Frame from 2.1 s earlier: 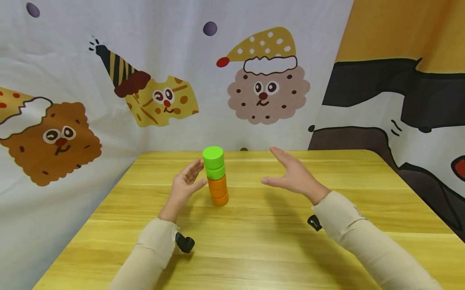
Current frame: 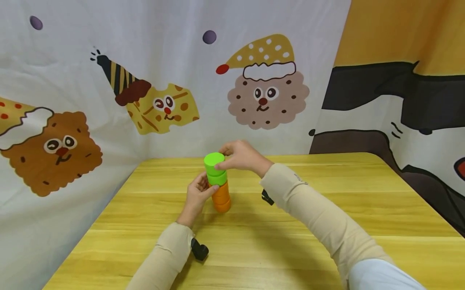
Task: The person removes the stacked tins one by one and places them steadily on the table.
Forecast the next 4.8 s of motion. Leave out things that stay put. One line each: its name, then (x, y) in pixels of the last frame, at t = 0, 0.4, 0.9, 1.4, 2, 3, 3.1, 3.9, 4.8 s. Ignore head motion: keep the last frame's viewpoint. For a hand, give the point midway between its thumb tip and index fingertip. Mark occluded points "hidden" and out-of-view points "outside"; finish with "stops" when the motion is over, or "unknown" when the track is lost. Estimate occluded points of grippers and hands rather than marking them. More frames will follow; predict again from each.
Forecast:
green round tin: (214, 164) (215, 164) (217, 161) (232, 154) (239, 172) (243, 196) (244, 198) stops
right hand: (217, 161) (217, 163) (220, 160) (234, 156) (241, 172) (245, 197) (246, 199) (247, 201) (229, 172)

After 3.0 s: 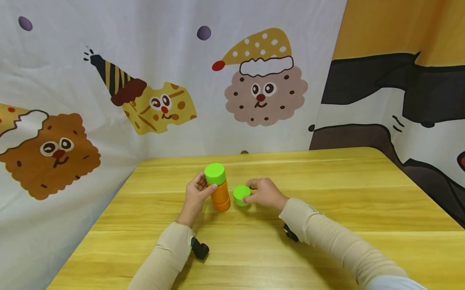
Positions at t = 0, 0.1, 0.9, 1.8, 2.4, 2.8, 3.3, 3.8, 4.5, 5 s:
green round tin: (215, 173) (215, 173) (215, 173) (215, 173) (215, 173) (215, 174) (215, 172) (216, 170) (235, 171) (248, 173)
right hand: (244, 196) (245, 198) (246, 200) (226, 171) (217, 172) (216, 172) (215, 171) (218, 170) (235, 171) (248, 174)

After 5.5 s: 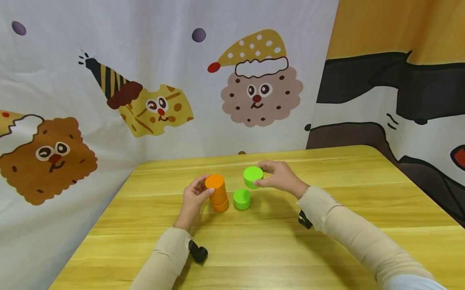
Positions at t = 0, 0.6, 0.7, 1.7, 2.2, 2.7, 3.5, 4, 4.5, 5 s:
green round tin: (254, 177) (259, 186) (260, 188) (263, 194) (264, 195) stops
right hand: (254, 177) (261, 185) (261, 187) (263, 196) (264, 197) (260, 180) (219, 181) (217, 181) (216, 183) (218, 179)

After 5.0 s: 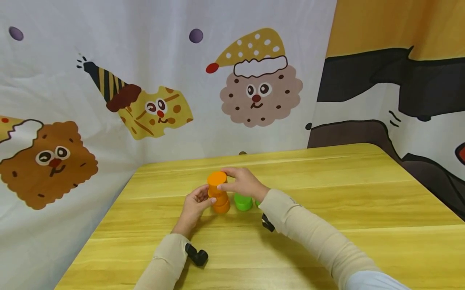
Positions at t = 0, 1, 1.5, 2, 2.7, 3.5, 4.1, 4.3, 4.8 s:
orange round tin: (217, 181) (239, 177) (254, 179) (267, 179) (282, 181) (284, 191) stops
right hand: (218, 180) (239, 179) (255, 179) (269, 179) (284, 181) (287, 190) (286, 194) (286, 195) (281, 181)

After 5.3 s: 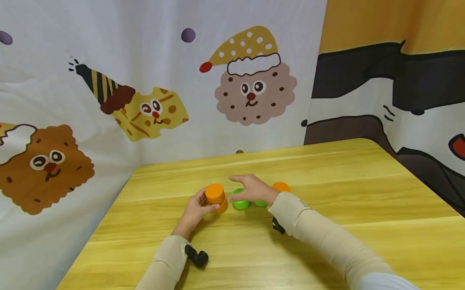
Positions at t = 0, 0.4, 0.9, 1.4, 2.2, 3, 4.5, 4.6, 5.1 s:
orange round tin: (215, 193) (215, 193) (214, 193) (215, 193) (218, 187) (249, 177) (299, 177) (300, 178) (301, 185)
right hand: (230, 188) (218, 189) (215, 192) (215, 194) (219, 188) (250, 178) (301, 178) (302, 179) (304, 186)

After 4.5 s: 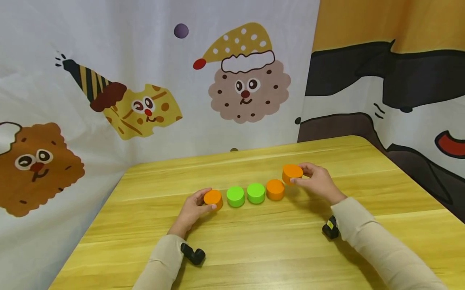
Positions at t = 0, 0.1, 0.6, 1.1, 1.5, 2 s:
orange round tin: (293, 174) (294, 175) (295, 182) (296, 186) stops
right hand: (295, 175) (297, 176) (298, 183) stops

